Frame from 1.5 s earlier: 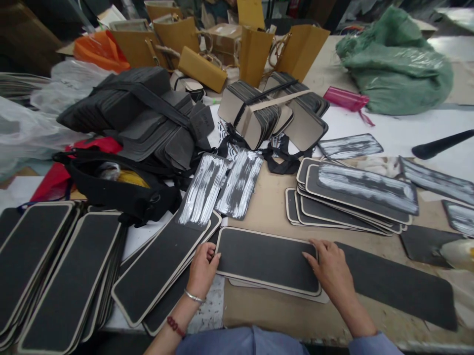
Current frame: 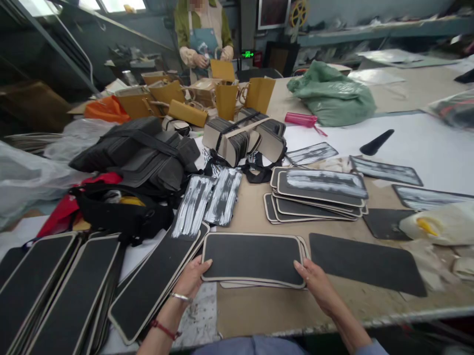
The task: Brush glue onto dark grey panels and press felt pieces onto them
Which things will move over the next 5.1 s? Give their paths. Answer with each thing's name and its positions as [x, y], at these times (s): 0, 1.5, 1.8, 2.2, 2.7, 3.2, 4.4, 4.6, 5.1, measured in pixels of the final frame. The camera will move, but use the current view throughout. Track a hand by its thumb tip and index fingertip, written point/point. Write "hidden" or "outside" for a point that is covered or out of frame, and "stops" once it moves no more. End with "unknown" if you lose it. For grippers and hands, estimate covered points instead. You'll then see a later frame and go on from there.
dark grey panel with beige border: [253, 259] [362, 259] stops
glue-coated dark grey sheet: [325, 182] [325, 182] [325, 182] [325, 182] [325, 182] [327, 183] [290, 211] [280, 212] [257, 261]
left hand: [215, 261]/[218, 256] [324, 250]/[320, 254] [317, 249]/[316, 256] [316, 249]/[317, 257] [303, 218]/[303, 221] [318, 203]/[322, 204] [302, 199]/[292, 198] [260, 206]/[251, 208] [207, 267]/[200, 278]
right hand: [294, 262]/[292, 267] [418, 273]/[424, 285] [415, 273]/[421, 284] [412, 272]/[419, 286] [385, 205]/[378, 209] [373, 191]/[373, 198] [325, 245]/[310, 237] [300, 261]/[297, 248] [308, 253]/[310, 249]

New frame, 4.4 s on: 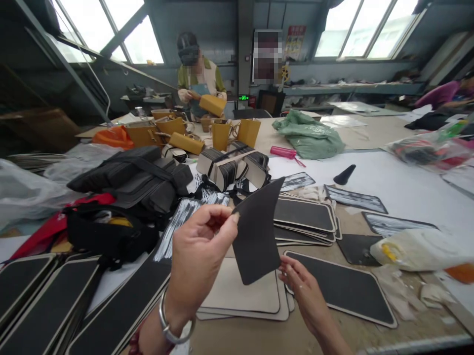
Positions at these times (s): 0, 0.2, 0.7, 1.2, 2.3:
glue-coated dark grey sheet: [258, 232] [250, 232] [232, 284] stops
left hand: [239, 217]/[235, 216] [214, 222]/[210, 224] [181, 287]/[174, 299] [185, 295]/[182, 307] [185, 283]/[185, 280]
right hand: [286, 263]/[278, 257] [265, 279]/[267, 268] [278, 274]/[282, 271] [267, 265]/[272, 263] [266, 264]/[269, 261]

